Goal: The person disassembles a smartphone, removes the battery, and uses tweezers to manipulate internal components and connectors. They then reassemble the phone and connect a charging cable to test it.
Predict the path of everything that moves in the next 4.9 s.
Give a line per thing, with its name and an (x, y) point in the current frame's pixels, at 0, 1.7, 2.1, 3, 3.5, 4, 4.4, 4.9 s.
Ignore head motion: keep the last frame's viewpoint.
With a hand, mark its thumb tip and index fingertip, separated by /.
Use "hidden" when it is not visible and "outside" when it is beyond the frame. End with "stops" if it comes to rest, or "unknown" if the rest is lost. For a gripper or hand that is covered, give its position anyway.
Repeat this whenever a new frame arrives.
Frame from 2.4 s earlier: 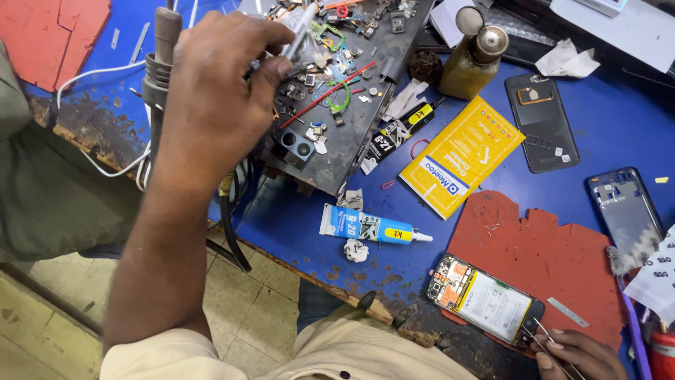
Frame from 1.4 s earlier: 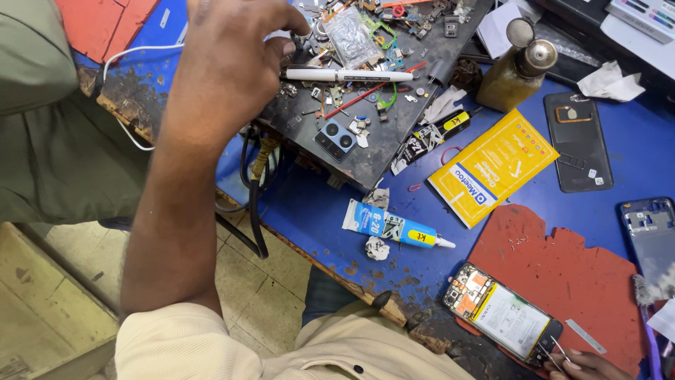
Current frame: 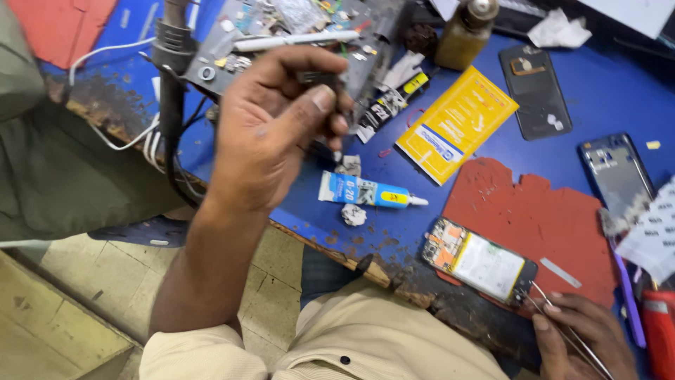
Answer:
dark blue phone housing frame: (617, 179) (611, 195) (555, 246) (590, 251) (593, 246) (589, 248) (613, 230) (613, 230)
metal tweezers: (567, 330) hidden (590, 234) (664, 270) (632, 248) (657, 261) (659, 282) (638, 303)
left hand: (313, 96)/(320, 70) (437, 243)/(468, 235) (468, 243)/(501, 232) (538, 258)/(588, 213) (545, 258)/(598, 204) (532, 259)/(585, 210) (572, 244)/(592, 229) (574, 242)/(586, 231)
right hand: (540, 311)/(552, 310) (624, 204)/(630, 196) (583, 240)/(596, 233) (617, 258)/(630, 255) (605, 245)/(608, 235) (610, 248)/(622, 249) (614, 265)/(644, 269) (590, 275)/(611, 271)

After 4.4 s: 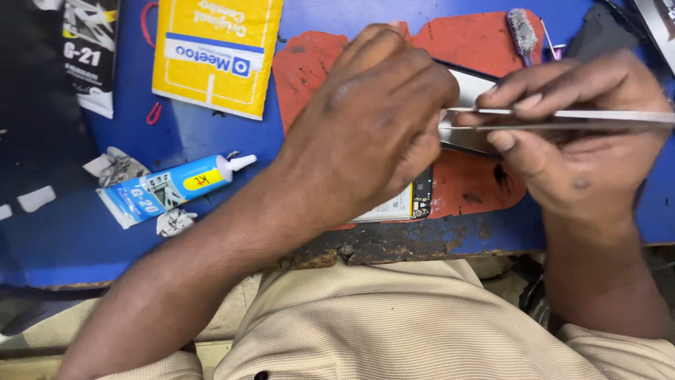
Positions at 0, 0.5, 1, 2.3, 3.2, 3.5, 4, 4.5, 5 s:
opened smartphone with exposed battery: (385, 209) (385, 209) (385, 209) (385, 209) (385, 209) (385, 209) (385, 209) (372, 193) (365, 202)
dark blue phone housing frame: (466, 100) (466, 100) (466, 100) (447, 116) (449, 118) (456, 119) (457, 102) stops
metal tweezers: (564, 119) (548, 156) (570, 95) (528, 84) (532, 88) (543, 75) (628, 94) (554, 153) (548, 170)
left hand: (437, 126)/(445, 98) (428, 133)/(427, 118) (385, 97)/(377, 90) (414, 165)/(431, 57) (415, 164)/(429, 56) (415, 164)/(432, 49) (391, 119)/(418, 73) (335, 244)/(345, 184) (337, 234)/(319, 210)
right hand: (502, 123)/(544, 105) (485, 142)/(507, 124) (522, 98)/(556, 92) (507, 90)/(513, 85) (503, 89)/(505, 84) (517, 92)/(517, 84) (590, 104)/(611, 104) (520, 154)/(551, 153) (501, 176)/(518, 177)

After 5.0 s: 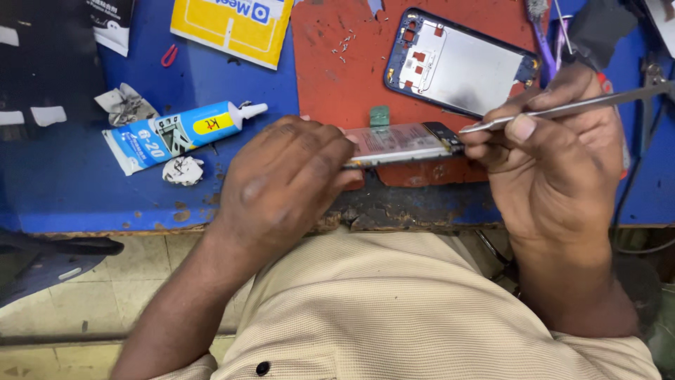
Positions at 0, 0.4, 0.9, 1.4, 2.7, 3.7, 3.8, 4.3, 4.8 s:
opened smartphone with exposed battery: (388, 146) (384, 142) (381, 165) (382, 167) (383, 170) (396, 157) (398, 156) (400, 155) (400, 150)
metal tweezers: (570, 109) (561, 116) (507, 180) (494, 177) (494, 177) (511, 156) (513, 158) (519, 164) (526, 162)
left hand: (360, 175)/(347, 145) (355, 161)/(352, 141) (361, 175)/(358, 153) (365, 178)/(360, 157) (365, 180)/(362, 159) (364, 170)/(369, 152) (364, 169)/(369, 149) (367, 167)/(368, 145) (371, 161)/(368, 151)
right hand: (523, 118)/(539, 118) (519, 126)/(539, 112) (426, 179)/(453, 173) (430, 187)/(444, 176) (433, 185)/(452, 181) (448, 151)/(485, 137) (447, 151)/(484, 139) (457, 162)/(492, 144) (457, 157)/(492, 139)

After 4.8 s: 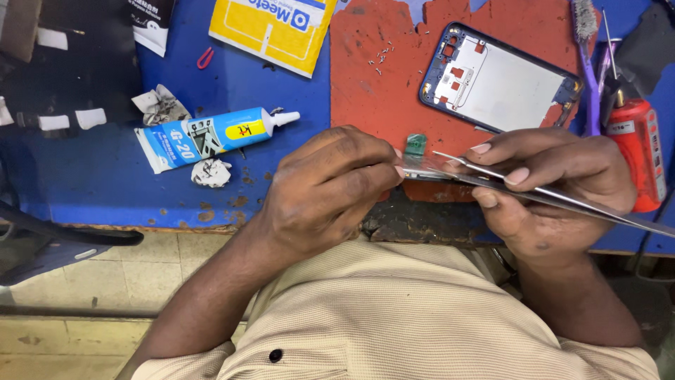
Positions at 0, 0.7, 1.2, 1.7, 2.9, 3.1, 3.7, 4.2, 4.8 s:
metal tweezers: (554, 196) (551, 192) (556, 191) (554, 189) (556, 196) (551, 239) (534, 235) (532, 231) (535, 228)
right hand: (482, 184)/(520, 168) (480, 182)/(513, 166) (489, 183)/(526, 161) (487, 180)/(525, 157) (496, 182)/(530, 168) (468, 199)/(503, 202) (445, 191)/(479, 191) (446, 185)/(481, 190) (449, 185)/(482, 189)

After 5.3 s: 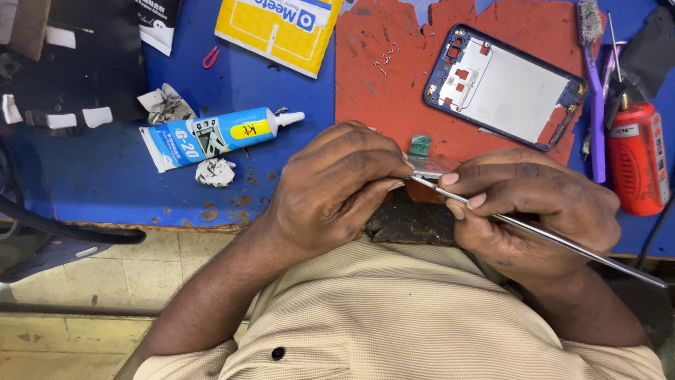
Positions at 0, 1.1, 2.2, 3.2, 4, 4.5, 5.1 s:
opened smartphone with exposed battery: (427, 169) (420, 171) (393, 172) (398, 174) (406, 176) (423, 177) (431, 168)
metal tweezers: (538, 231) (546, 197) (508, 194) (522, 169) (526, 157) (600, 187) (510, 224)
left hand: (403, 181)/(401, 166) (398, 180)/(393, 160) (393, 180)/(383, 140) (393, 182)/(382, 141) (394, 183)/(385, 139) (396, 186)/(397, 154) (395, 182)/(394, 147)
right hand: (448, 184)/(484, 188) (469, 174)/(509, 162) (432, 185)/(419, 162) (443, 179)/(422, 161) (442, 175)/(422, 160) (655, 176)/(570, 175) (472, 203)/(494, 152)

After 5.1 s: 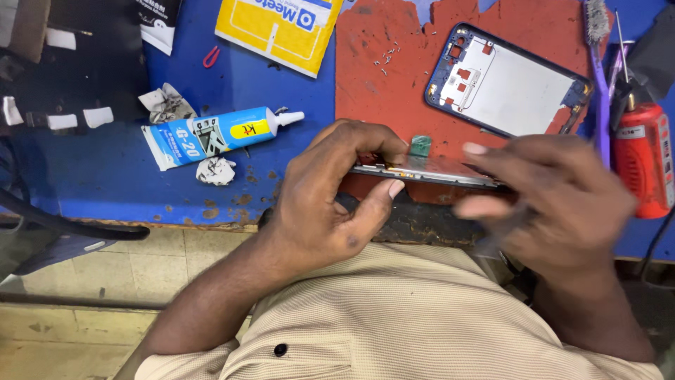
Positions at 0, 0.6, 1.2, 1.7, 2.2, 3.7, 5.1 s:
opened smartphone with exposed battery: (424, 172) (422, 178) (418, 179) (417, 178) (415, 179) stops
metal tweezers: (504, 229) (493, 247) (489, 249) (488, 248) (486, 248) (508, 255) (507, 253)
left hand: (389, 185)/(387, 151) (390, 201)/(391, 140) (392, 200)/(385, 133) (395, 199)/(383, 133) (396, 200)/(375, 133) (386, 199)/(382, 185) (388, 201)/(382, 186)
right hand: (466, 207)/(489, 156) (442, 204)/(454, 167) (438, 206)/(453, 173) (437, 205)/(450, 171) (436, 205)/(451, 174) (448, 231)/(457, 224) (448, 226)/(456, 222)

